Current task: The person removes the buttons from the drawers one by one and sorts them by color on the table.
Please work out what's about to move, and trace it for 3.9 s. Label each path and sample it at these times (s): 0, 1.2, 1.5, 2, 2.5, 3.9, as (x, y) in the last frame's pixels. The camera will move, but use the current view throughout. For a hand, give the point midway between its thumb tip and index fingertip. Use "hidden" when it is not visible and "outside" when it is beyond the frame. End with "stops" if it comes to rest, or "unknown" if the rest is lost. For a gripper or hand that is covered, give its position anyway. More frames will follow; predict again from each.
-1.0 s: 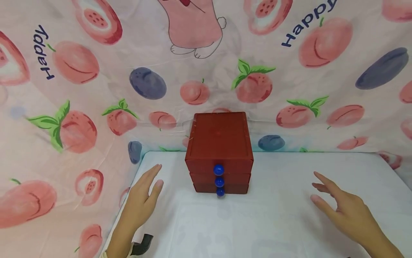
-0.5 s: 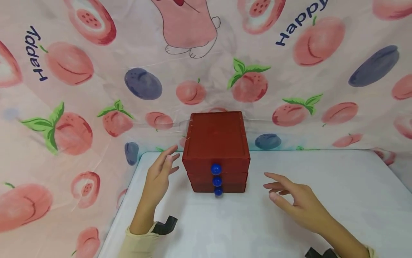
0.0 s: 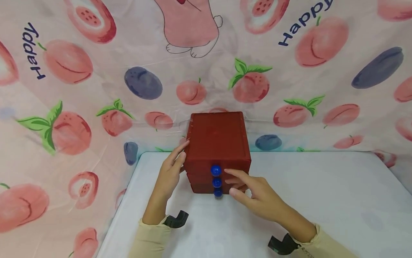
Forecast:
red drawer with blue knob: (216, 167) (217, 166) (217, 167) (217, 168) (217, 171) (216, 179)
right hand: (228, 181) (209, 170) (208, 171) (209, 174) (209, 181) (209, 199)

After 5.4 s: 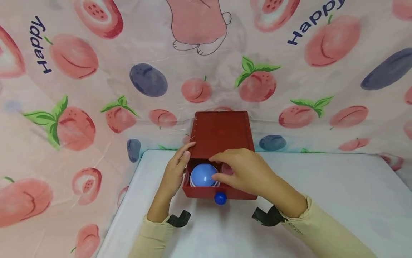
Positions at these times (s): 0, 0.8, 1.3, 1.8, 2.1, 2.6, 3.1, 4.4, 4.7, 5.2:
blue button with white base: (204, 176) (204, 176) (201, 189) (201, 187) (203, 184) (205, 184) (208, 180) (275, 149) (275, 157) (273, 168)
right hand: (212, 171) (201, 176) (202, 187) (203, 185) (204, 182) (206, 181) (209, 180) (273, 146) (273, 153) (270, 165)

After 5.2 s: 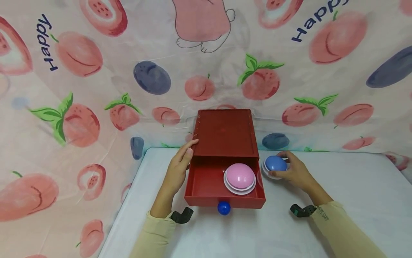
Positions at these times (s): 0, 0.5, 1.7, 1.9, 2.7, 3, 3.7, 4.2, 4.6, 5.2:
right hand: (273, 164) (274, 167) (274, 166) (274, 166) (279, 157) (273, 161) (244, 173) (237, 176) (236, 178) (237, 182)

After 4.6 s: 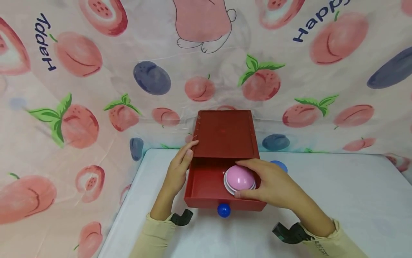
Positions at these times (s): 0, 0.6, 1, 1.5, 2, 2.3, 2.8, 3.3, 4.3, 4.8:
pink button with white base: (240, 180) (240, 185) (239, 184) (244, 176) (259, 167) (271, 165) (285, 167) (289, 176) (285, 193) (285, 193)
right hand: (236, 179) (237, 183) (237, 182) (243, 174) (255, 166) (267, 163) (281, 163) (285, 171) (282, 188) (282, 189)

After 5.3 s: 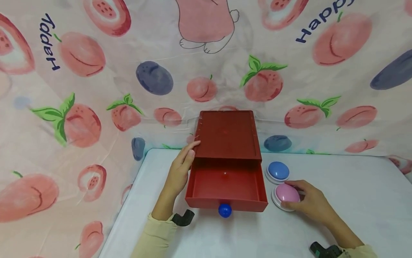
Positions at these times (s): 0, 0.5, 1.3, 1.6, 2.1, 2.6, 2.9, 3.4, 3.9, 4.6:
right hand: (282, 192) (283, 191) (283, 192) (283, 189) (272, 187) (249, 200) (245, 201) (246, 204) (246, 200) (246, 198)

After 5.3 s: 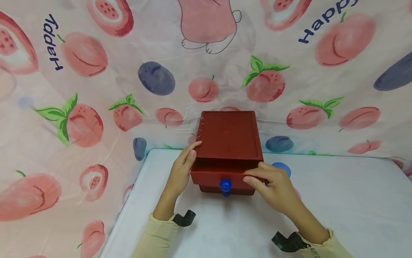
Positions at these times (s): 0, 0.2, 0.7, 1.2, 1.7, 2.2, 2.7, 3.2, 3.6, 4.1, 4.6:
right hand: (244, 179) (244, 175) (246, 168) (231, 178) (221, 180) (221, 177) (222, 174) (222, 170) (223, 171) (225, 187) (222, 183)

